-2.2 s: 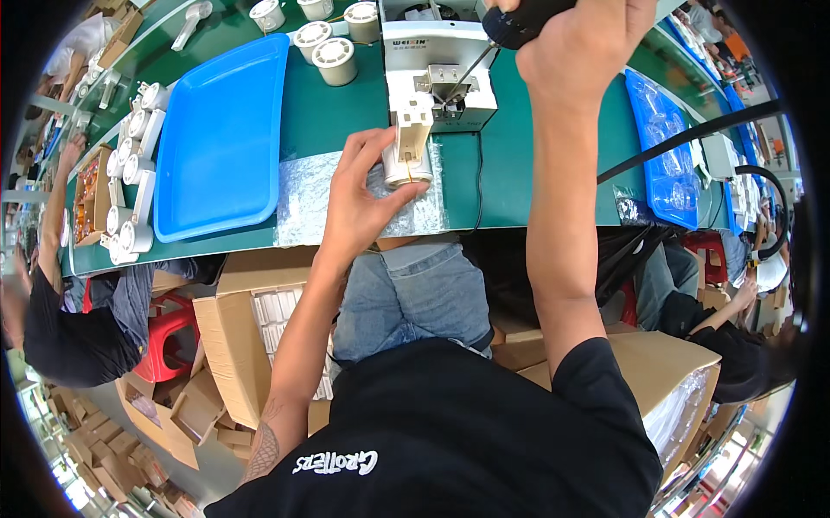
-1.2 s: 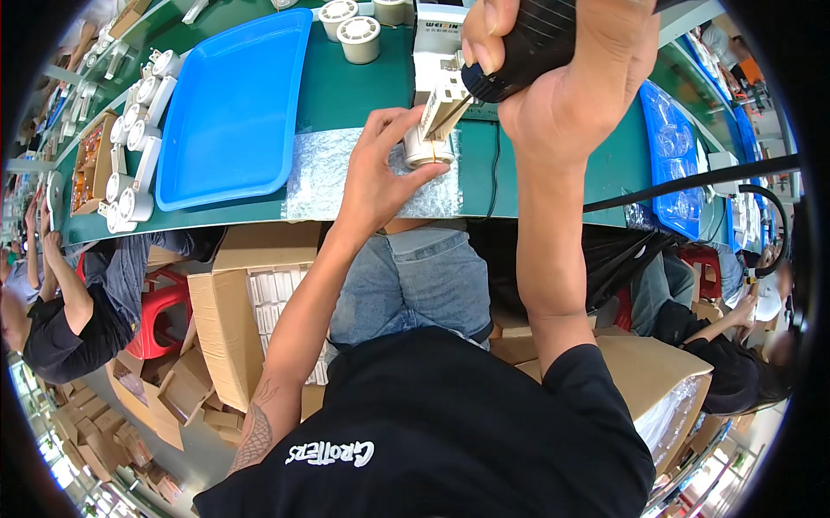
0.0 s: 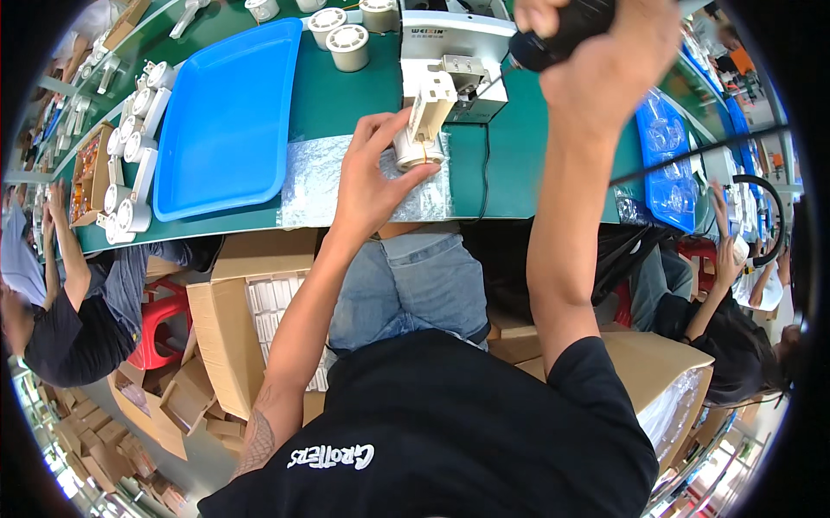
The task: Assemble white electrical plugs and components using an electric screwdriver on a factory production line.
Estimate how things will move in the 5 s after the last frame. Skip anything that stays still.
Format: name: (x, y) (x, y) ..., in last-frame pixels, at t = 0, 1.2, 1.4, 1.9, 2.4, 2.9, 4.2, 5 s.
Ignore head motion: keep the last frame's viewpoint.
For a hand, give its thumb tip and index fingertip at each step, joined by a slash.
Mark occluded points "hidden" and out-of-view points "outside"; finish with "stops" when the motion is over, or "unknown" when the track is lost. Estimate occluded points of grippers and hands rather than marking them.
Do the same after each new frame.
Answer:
black electric screwdriver: (564, 28) (481, 39) (565, 28) (664, 76) outside stops
white fan head with handle: (424, 127) (422, 127) (412, 121) (315, 119) (113, 134) (158, 102) hidden hidden
empty blue plastic tray: (227, 123) (227, 123) (227, 123) (227, 123) (221, 126) (310, 188) (305, 197) (416, 237)
left hand: (428, 171)/(409, 114) (430, 173)/(411, 115) (420, 167)/(397, 111) (337, 168)/(292, 111) (117, 149)/(115, 138) (160, 101)/(160, 105) (475, 240)/(511, 220) (136, 213)/(147, 201)

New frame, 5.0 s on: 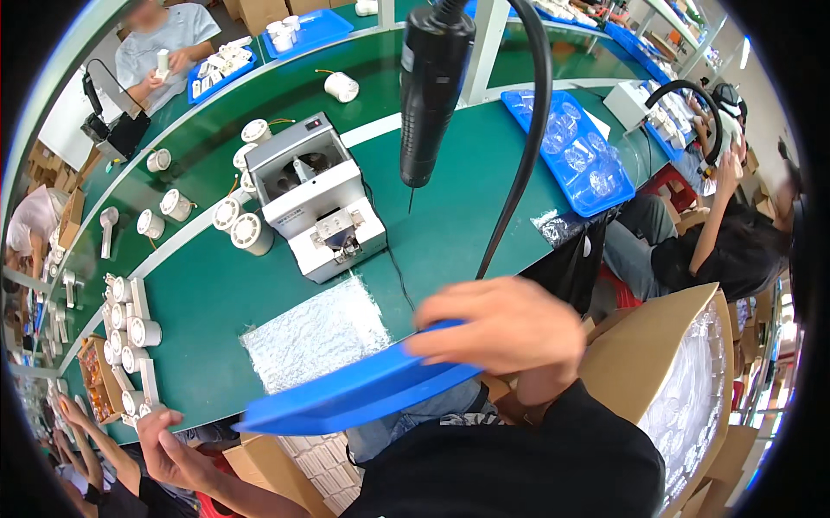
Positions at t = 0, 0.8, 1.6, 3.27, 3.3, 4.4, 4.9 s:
empty blue plastic tray: (363, 388) (537, 152) (479, 197) stops
bunch of white plastic handles: hidden hidden hidden (357, 444) (358, 448) (348, 444) (247, 488)
left hand: (164, 424)/(167, 412) (351, 479)/(349, 478) (368, 467)/(376, 466) (334, 445)/(323, 452) (336, 446)/(325, 453) (344, 445)/(336, 440) (262, 492)/(235, 491)
right hand: (444, 356)/(425, 341) (593, 164)/(592, 162) (318, 447)/(312, 437) (350, 429)/(362, 423) (351, 434)/(362, 427) (333, 438)/(348, 438) (240, 483)/(246, 464)

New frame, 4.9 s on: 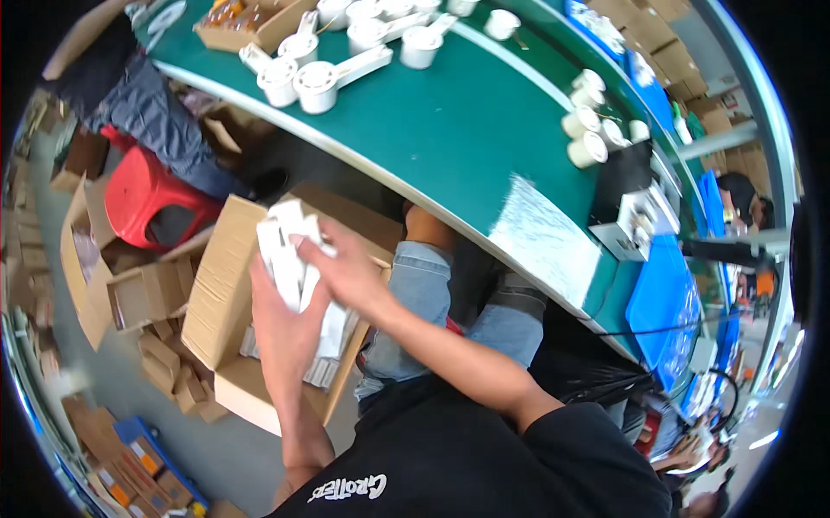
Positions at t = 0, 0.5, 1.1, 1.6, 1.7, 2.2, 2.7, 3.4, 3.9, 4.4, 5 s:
bunch of white plastic handles: (293, 253) (485, 113) (482, 105) stops
white plastic handle shell: hidden hidden (568, 176) (562, 185) (567, 185) (576, 217) (603, 221) (630, 240) (624, 223) (590, 213) (574, 245)
white cylindrical fan head: (467, 1) (467, 1) (467, 1) (467, 1) outside outside (564, 31) (547, 222) (541, 226) (532, 231) (538, 233)
white plastic handle shell: hidden (488, 146) (521, 153) stops
left hand: (327, 279)/(284, 241) (506, 103)/(479, 103) (672, 370)/(697, 335) outside outside (455, 11)/outside (544, 53)/(555, 18) (562, 227)/(565, 215) (558, 226)/(558, 217) (536, 252)/(547, 197) (546, 263)/(566, 208)
right hand: (299, 240)/(312, 230) (504, 66)/(492, 91) (568, 168)/(575, 158) (561, 201)/(567, 184) (565, 200)/(567, 185) (570, 221)/(562, 202) (592, 229)/(598, 206) (623, 238)/(634, 226) (614, 221)/(626, 207) (574, 218)/(589, 198) (562, 249)/(584, 221)

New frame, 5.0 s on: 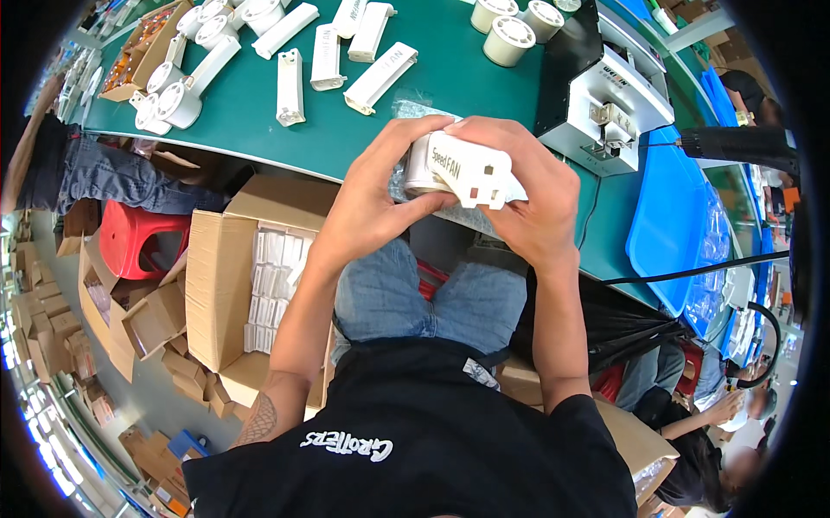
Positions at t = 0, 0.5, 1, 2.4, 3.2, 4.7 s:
black electric screwdriver: (737, 144) (737, 144) (737, 144) (742, 144) (712, 141) (764, 183)
white plastic handle shell: (467, 168) (455, 116) (429, 128) (549, 124) (560, 127) (560, 127)
white cylindrical fan head: (425, 166) (434, 162) (412, 167) (520, 156) stops
left hand: (451, 202)/(448, 120) (464, 185)/(436, 132) (429, 184)/(416, 135) (520, 182)/(530, 122) stops
right hand: (458, 179)/(462, 129) (488, 184)/(499, 148) (450, 185)/(460, 181) unknown

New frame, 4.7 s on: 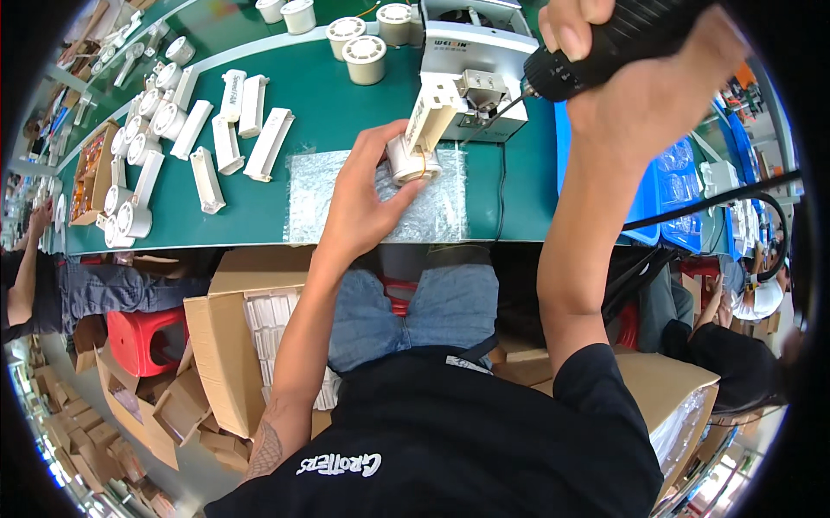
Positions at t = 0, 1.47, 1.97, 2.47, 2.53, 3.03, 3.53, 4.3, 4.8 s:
black electric screwdriver: (616, 41) (559, 25) (529, 40) (625, 43) (688, 67) (653, 26) (578, 36) outside (532, 15)

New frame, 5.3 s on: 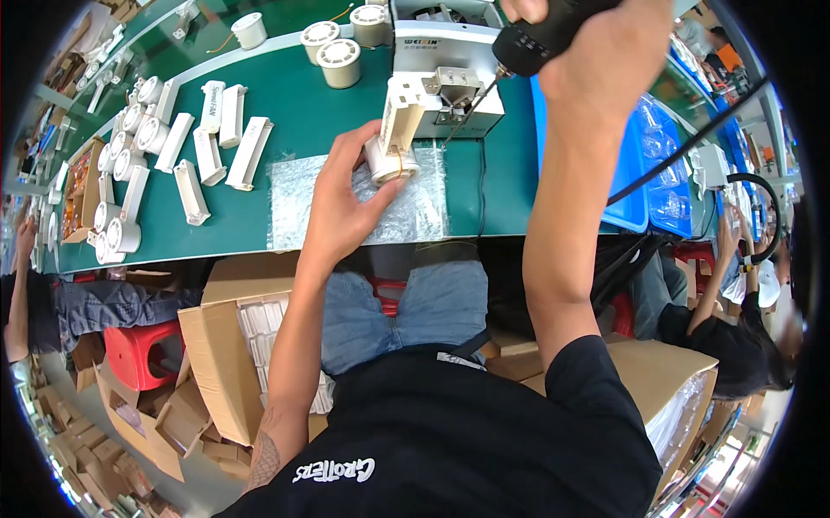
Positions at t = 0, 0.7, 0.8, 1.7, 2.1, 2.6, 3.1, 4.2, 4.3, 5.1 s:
black electric screwdriver: (545, 28) (462, 40) (459, 36) (653, 102) (633, 92) (664, 114) (626, 55) stops
white plastic handle shell: (401, 114) (403, 112) (403, 112) (248, 39) (105, 79) (105, 126) hidden hidden hidden hidden
white cylindrical fan head: (390, 159) (389, 160) (389, 160) (220, 88) (109, 94) (116, 129) (90, 136) hidden hidden hidden
white plastic handle shell: (249, 153) (249, 153) (249, 153) (249, 153) (249, 153) (249, 153) (249, 153) (404, 177) (403, 163) (328, 142)
white cylindrical fan head: (249, 30) (249, 30) (249, 30) (249, 30) (249, 30) (249, 30) (236, 33) (332, 182) (336, 192) hidden

